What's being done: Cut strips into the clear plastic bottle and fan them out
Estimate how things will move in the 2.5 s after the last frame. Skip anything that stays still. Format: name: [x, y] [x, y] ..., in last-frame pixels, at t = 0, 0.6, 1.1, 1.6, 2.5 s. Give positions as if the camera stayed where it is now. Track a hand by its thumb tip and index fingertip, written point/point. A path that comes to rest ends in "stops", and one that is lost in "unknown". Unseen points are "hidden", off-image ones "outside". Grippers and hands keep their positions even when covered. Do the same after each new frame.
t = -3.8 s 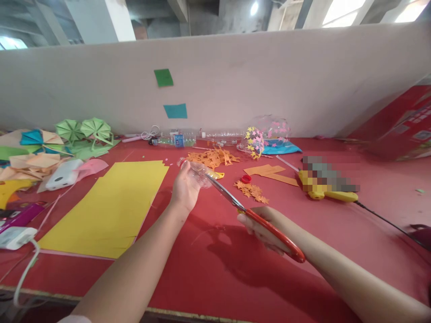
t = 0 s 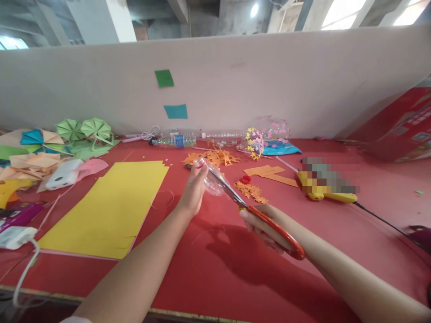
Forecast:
clear plastic bottle top: [211, 179] [190, 168] [197, 172] [197, 172] [201, 172]
left hand: [204, 163]/[204, 160] [181, 155]/[190, 162] [192, 158]/[196, 164] [191, 158]/[198, 165] [196, 161]/[196, 162]
right hand: [233, 212]/[253, 230] [233, 221]/[256, 230] [236, 214]/[252, 231] [234, 217]/[250, 232] [233, 216]/[251, 233]

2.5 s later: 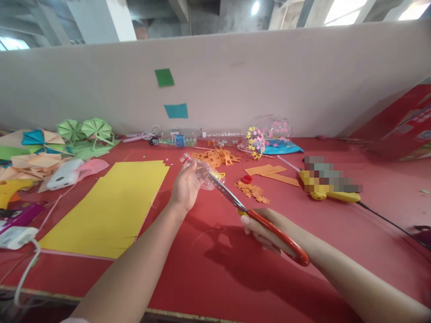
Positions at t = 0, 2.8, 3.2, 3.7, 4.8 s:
clear plastic bottle top: [201, 172] [215, 181] [216, 181] [205, 174] [194, 170]
left hand: [196, 160]/[197, 162] [209, 165]/[216, 162] [209, 165]/[213, 157] [197, 159]/[202, 162] [192, 165]/[192, 160]

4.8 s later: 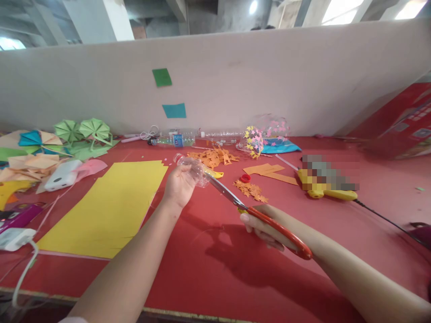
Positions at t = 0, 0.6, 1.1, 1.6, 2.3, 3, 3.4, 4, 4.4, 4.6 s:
clear plastic bottle top: [193, 170] [196, 171] [194, 170] [200, 172] [201, 173] [202, 173] [205, 176] stops
left hand: [190, 165]/[190, 160] [193, 167]/[194, 161] [192, 168]/[192, 161] [199, 170]/[197, 162] [198, 171]/[196, 163] [201, 167]/[197, 163] [206, 169]/[201, 164] [205, 168]/[199, 164] [210, 171]/[204, 164] [209, 172]/[202, 165]

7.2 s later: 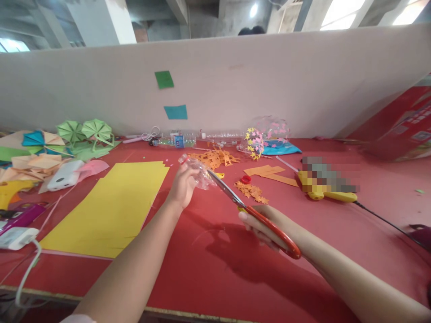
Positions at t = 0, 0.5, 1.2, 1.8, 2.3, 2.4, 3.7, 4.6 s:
clear plastic bottle top: [197, 171] [191, 169] [193, 170] [194, 171] [197, 172] [197, 172] [206, 177] [208, 179]
left hand: [200, 171]/[196, 163] [185, 162]/[189, 161] [191, 167]/[191, 164] [194, 166]/[194, 163] [197, 167]/[194, 163] [196, 167]/[193, 163] [208, 172]/[202, 163] [213, 175]/[205, 163]

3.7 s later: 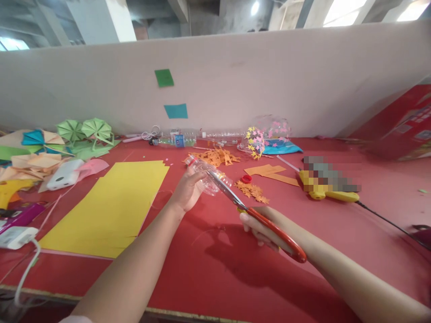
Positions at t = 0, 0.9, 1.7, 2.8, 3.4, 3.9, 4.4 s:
clear plastic bottle top: [207, 176] [209, 178] [209, 178] [213, 181] [213, 182] [212, 183] [193, 170]
left hand: [208, 171]/[203, 162] [214, 175]/[205, 162] [214, 176]/[208, 163] [219, 183]/[214, 168] [212, 177]/[213, 168] [210, 168]/[209, 166] [188, 159]/[193, 163]

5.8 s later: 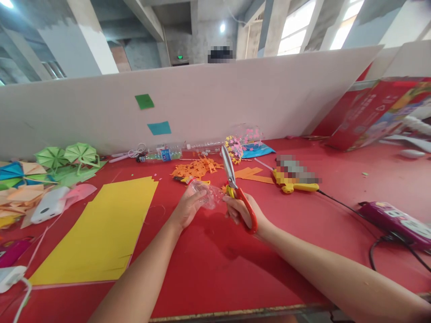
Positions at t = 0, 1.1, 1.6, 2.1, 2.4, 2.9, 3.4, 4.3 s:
clear plastic bottle top: [205, 194] [192, 189] [182, 187] [184, 187] [182, 187] [185, 189] [185, 189] [189, 188]
red-handled scissors: [237, 190] [235, 195] [237, 215] stops
left hand: [207, 191]/[202, 186] [196, 185]/[190, 182] [184, 181]/[181, 181] [184, 179]/[183, 180] [186, 179]/[181, 180] [188, 180]/[182, 182] [189, 181]/[181, 181] [194, 181]/[185, 179]
right hand: [221, 198]/[234, 208] [223, 207]/[235, 212] [226, 228]/[244, 235] [225, 229]/[242, 235] [223, 227]/[239, 236] [223, 225]/[236, 237] [222, 223]/[240, 235] [223, 229]/[243, 234]

